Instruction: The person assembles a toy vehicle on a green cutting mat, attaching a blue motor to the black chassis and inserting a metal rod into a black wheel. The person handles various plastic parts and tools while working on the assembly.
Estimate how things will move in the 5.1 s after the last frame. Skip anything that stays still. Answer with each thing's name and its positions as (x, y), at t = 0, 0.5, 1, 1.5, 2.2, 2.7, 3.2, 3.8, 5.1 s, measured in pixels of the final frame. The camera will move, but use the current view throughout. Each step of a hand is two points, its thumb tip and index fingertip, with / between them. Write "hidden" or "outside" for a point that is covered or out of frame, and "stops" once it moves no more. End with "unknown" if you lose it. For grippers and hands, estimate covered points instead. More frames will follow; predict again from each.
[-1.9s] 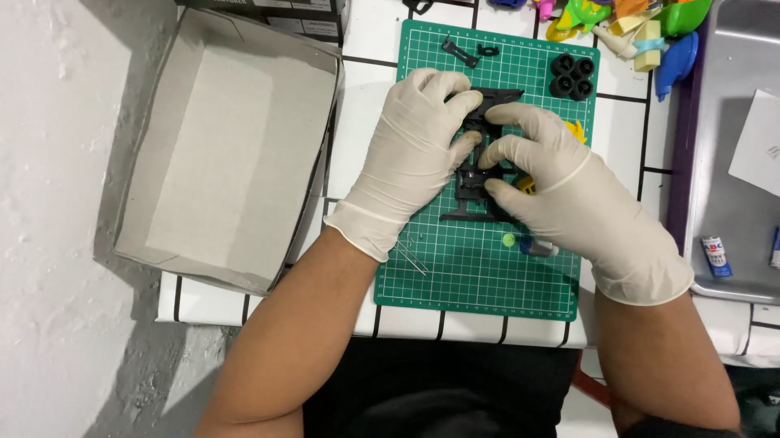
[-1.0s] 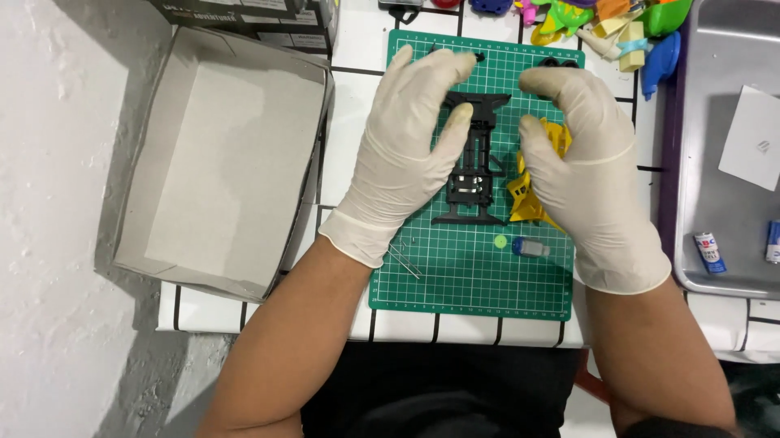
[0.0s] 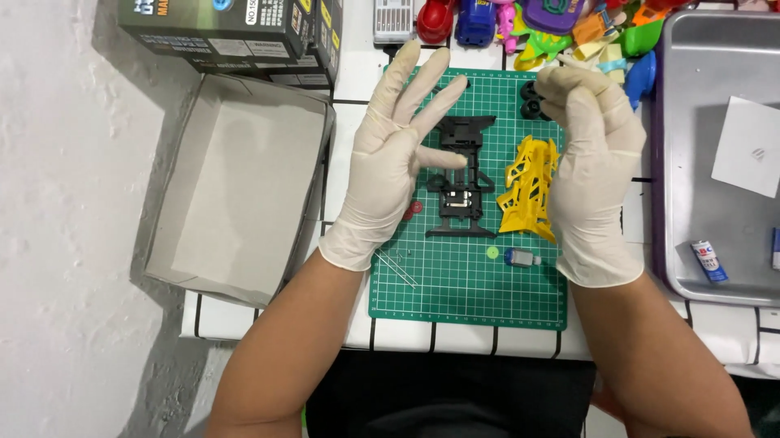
left hand: (427, 135)/(412, 47) (451, 159)/(458, 69) (456, 161)/(472, 84) (457, 154)/(468, 81) (477, 179)/(496, 92) (479, 175)/(485, 84) (485, 170)/(482, 87) (493, 187)/(504, 95) (410, 135)/(428, 113)
right hand: (577, 91)/(555, 76) (476, 136)/(483, 135) (485, 133)/(489, 138) (473, 137)/(477, 139) (480, 135)/(483, 142) (460, 154)/(464, 162) (462, 149)/(469, 149) (476, 151)/(480, 160) (616, 89)/(617, 97)

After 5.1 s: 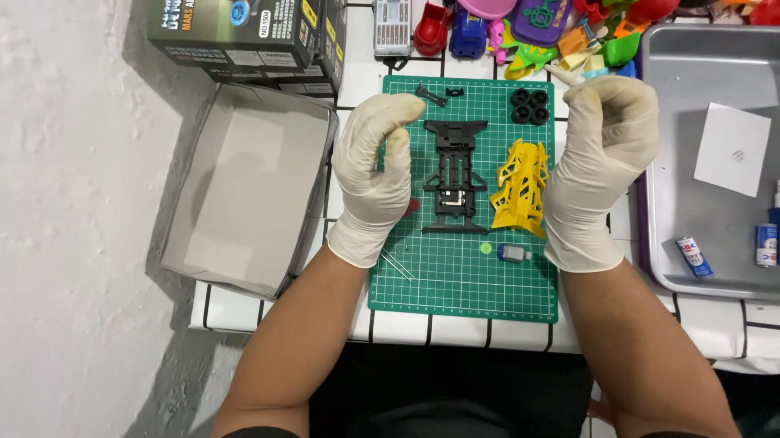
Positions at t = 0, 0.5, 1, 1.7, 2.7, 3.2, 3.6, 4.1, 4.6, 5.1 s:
small blue and silver motor: (513, 252) (513, 252) (513, 252) (513, 252) (513, 252) (513, 252) (507, 263) (474, 137) (478, 152) (475, 153)
left hand: (399, 129)/(416, 111) (383, 130)/(409, 139) (391, 136)/(379, 172) (392, 134)/(398, 166) (461, 160)/(461, 158) (470, 173)/(470, 166) (463, 168)/(467, 162) (442, 144)/(453, 134) (467, 156)/(464, 142) (463, 157)/(465, 138)
right hand: (585, 89)/(586, 96) (571, 97)/(552, 144) (574, 95)/(563, 149) (562, 99)/(551, 152) (535, 145)/(517, 160) (511, 268)/(514, 245) (501, 275)/(506, 257) (472, 151)/(476, 124) (475, 160)/(480, 138) (483, 154)/(483, 134)

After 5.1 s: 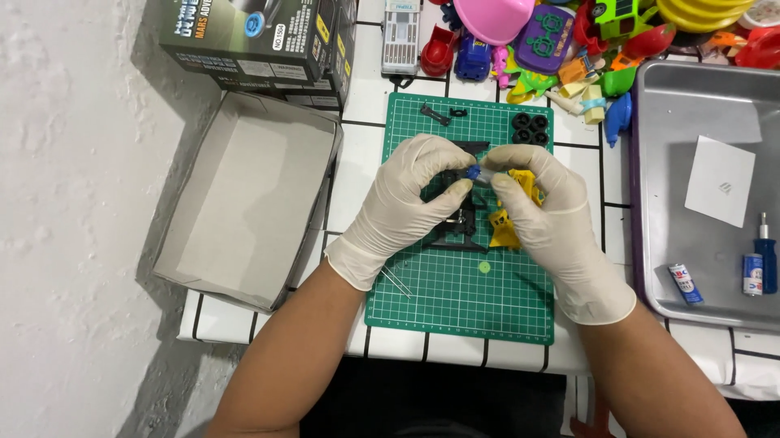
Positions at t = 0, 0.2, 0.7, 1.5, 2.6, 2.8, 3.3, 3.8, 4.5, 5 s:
small blue and silver motor: (480, 174) (481, 175) (488, 172) (470, 179) (474, 179) (469, 191) (457, 210) stops
black toy car chassis: (458, 207) (458, 207) (458, 207) (458, 207) (458, 207) (454, 197) (453, 194) stops
left hand: (470, 178)/(474, 160) (474, 179)/(477, 160) (483, 189)/(483, 145) (482, 189)/(479, 139) (456, 181)/(459, 156) (455, 191)/(458, 156) (452, 193)/(454, 164) (448, 195)/(453, 165) (440, 195)/(451, 158) (438, 195)/(450, 158)
right hand: (490, 176)/(491, 156) (489, 178)/(491, 158) (481, 185)/(496, 161) (470, 180)/(484, 177) (473, 192)/(479, 163) (467, 203)/(467, 179) (458, 219)/(459, 204) (456, 221)/(455, 207) (457, 219)/(458, 208) (460, 217)/(462, 214)

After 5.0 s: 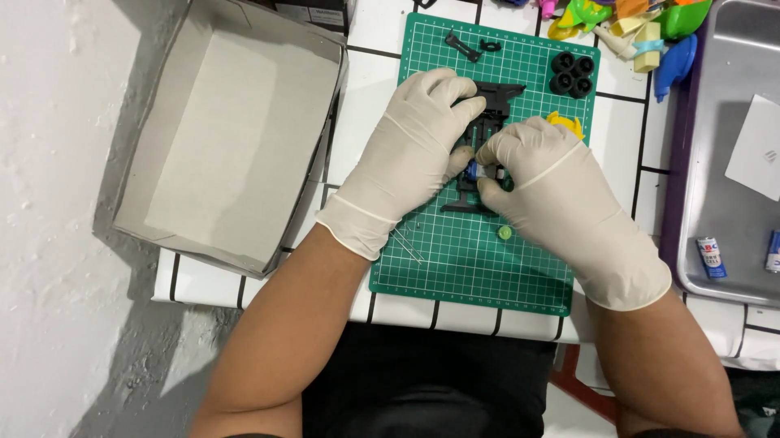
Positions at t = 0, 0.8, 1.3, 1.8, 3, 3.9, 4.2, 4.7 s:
small blue and silver motor: (477, 170) (476, 171) (476, 172) (474, 170) (491, 159) (480, 173) stops
right hand: (486, 176)/(488, 173) (481, 179)/(478, 164) (483, 178)/(481, 160) (478, 175)/(478, 159) (499, 165)/(496, 152) (485, 181)/(485, 166) (484, 180)/(488, 168) (485, 176)/(500, 178)

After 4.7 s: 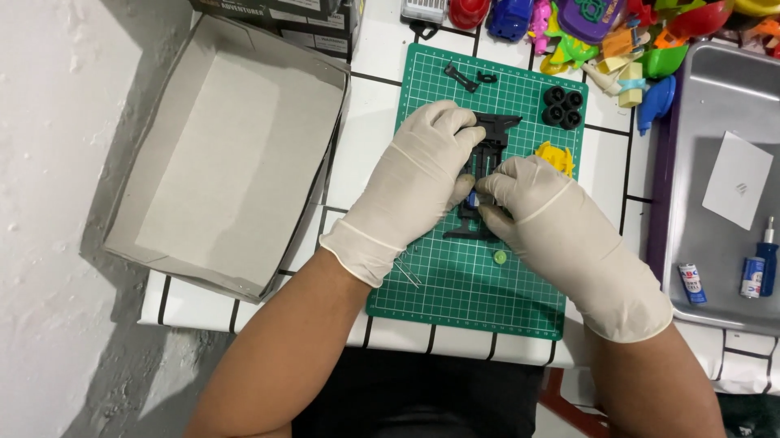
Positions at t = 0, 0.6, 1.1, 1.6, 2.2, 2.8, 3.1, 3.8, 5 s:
left hand: (464, 178)/(483, 134) (468, 180)/(484, 131) (472, 179)/(490, 132) (478, 170)/(494, 131) (472, 183)/(497, 149) (485, 217)/(475, 184) (485, 218)/(471, 188) (481, 219)/(474, 184) (502, 171)/(510, 134)
right hand: (483, 203)/(497, 206) (482, 199)/(486, 187) (510, 195)/(511, 182) (522, 188)/(508, 170) (523, 193)/(498, 175) (514, 196)/(491, 186) (518, 186)/(499, 157) (510, 187)/(501, 147) (524, 176)/(518, 150)

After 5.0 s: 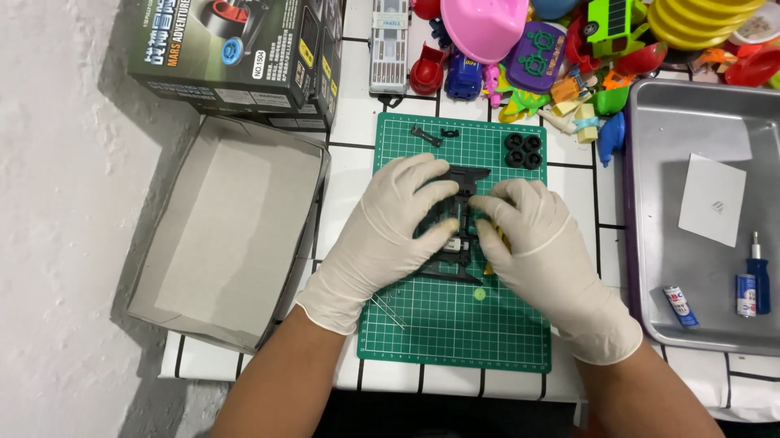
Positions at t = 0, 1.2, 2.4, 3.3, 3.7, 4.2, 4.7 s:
left hand: (456, 219)/(457, 187) (394, 172)/(389, 218) (400, 172)/(390, 212) (401, 172)/(396, 209) (396, 170)/(400, 178) (392, 174)/(408, 173) (399, 174)/(413, 178)
right hand: (482, 220)/(475, 197) (606, 164)/(558, 193) (585, 169)/(537, 158) (550, 201)/(497, 183) (398, 326)/(402, 319) (403, 325)/(414, 317) (410, 320)/(420, 315)

